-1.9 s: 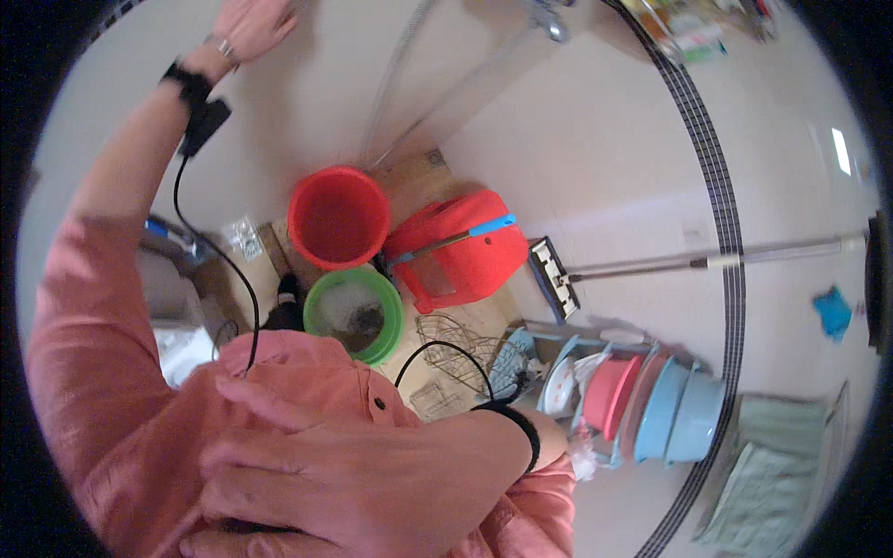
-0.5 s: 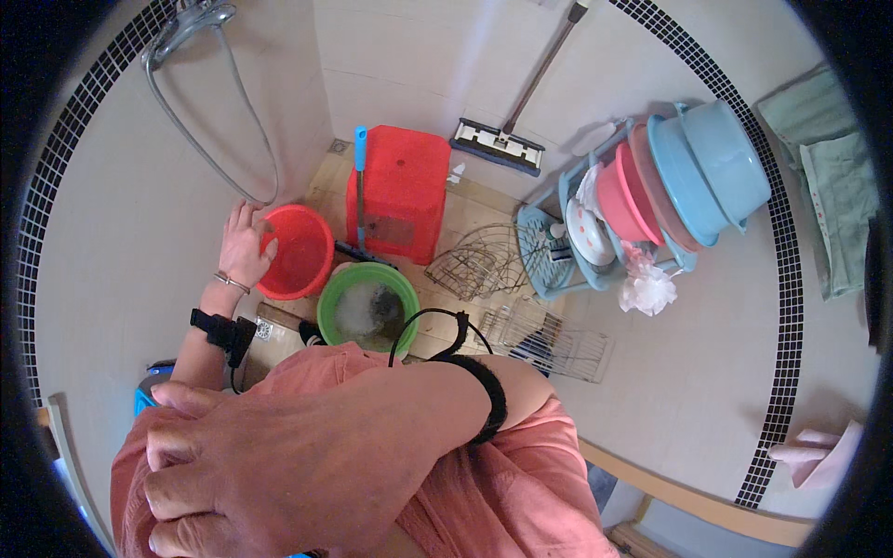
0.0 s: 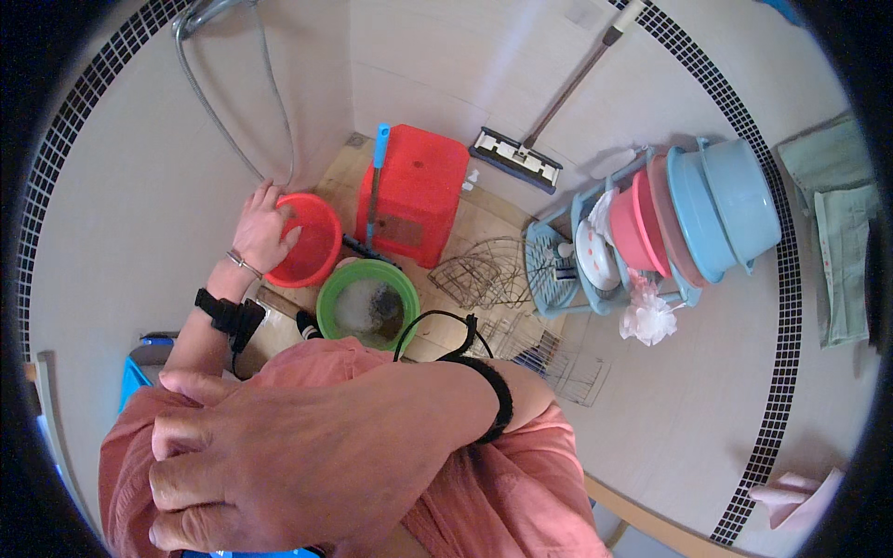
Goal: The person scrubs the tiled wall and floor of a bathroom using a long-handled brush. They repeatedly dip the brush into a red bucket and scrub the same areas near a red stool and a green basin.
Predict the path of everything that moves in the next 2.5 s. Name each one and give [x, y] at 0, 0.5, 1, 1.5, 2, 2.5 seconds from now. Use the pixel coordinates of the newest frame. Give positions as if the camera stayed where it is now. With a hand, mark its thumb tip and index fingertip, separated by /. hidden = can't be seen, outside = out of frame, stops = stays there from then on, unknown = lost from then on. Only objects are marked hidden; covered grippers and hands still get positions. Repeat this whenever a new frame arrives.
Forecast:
left hand: [294, 232]/[291, 217] [298, 230]/[291, 213] [300, 168]/[300, 154] [251, 121]/[249, 110] [143, 122]/[136, 98] [129, 132]/[123, 110]
right hand: [307, 555]/[191, 541] outside/[193, 542] outside [337, 319]/[312, 258] [389, 189]/[391, 157] [404, 149]/[405, 145]

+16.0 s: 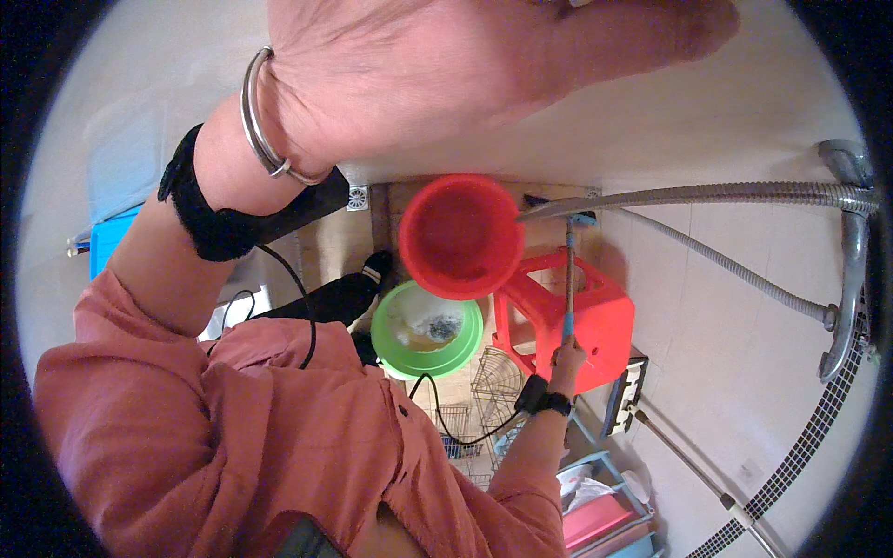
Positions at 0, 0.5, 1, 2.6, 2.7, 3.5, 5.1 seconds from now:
long-handled scrub brush with blue grip: [569, 279] [578, 261] [543, 295] [469, 399] [469, 400] [476, 409] [485, 418]
right hand: [577, 327]/[567, 339] [579, 308]/[569, 320] [545, 348]/[540, 350] [476, 451]/[485, 446] [476, 452]/[485, 445] [493, 434]/[501, 436] [499, 451]/[508, 451]

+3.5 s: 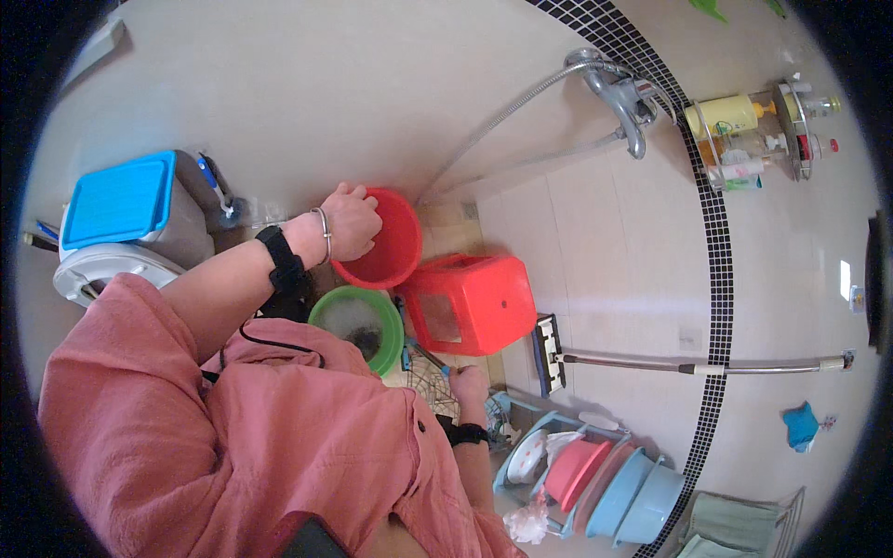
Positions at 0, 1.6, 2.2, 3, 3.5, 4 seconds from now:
long-handled scrub brush with blue grip: [430, 356] [440, 365] [444, 368] [443, 391] [442, 366] [458, 283]
left hand: [365, 245]/[359, 233] [384, 294]/[380, 281] [386, 298]/[382, 283] [450, 175]/[464, 159] [458, 82]/[508, 58] [460, 59]/[500, 37]
right hand: [453, 371]/[459, 376] [464, 390]/[471, 393] [466, 393]/[474, 392] [463, 427]/[468, 418] [460, 418]/[468, 409] [466, 334]/[469, 338]

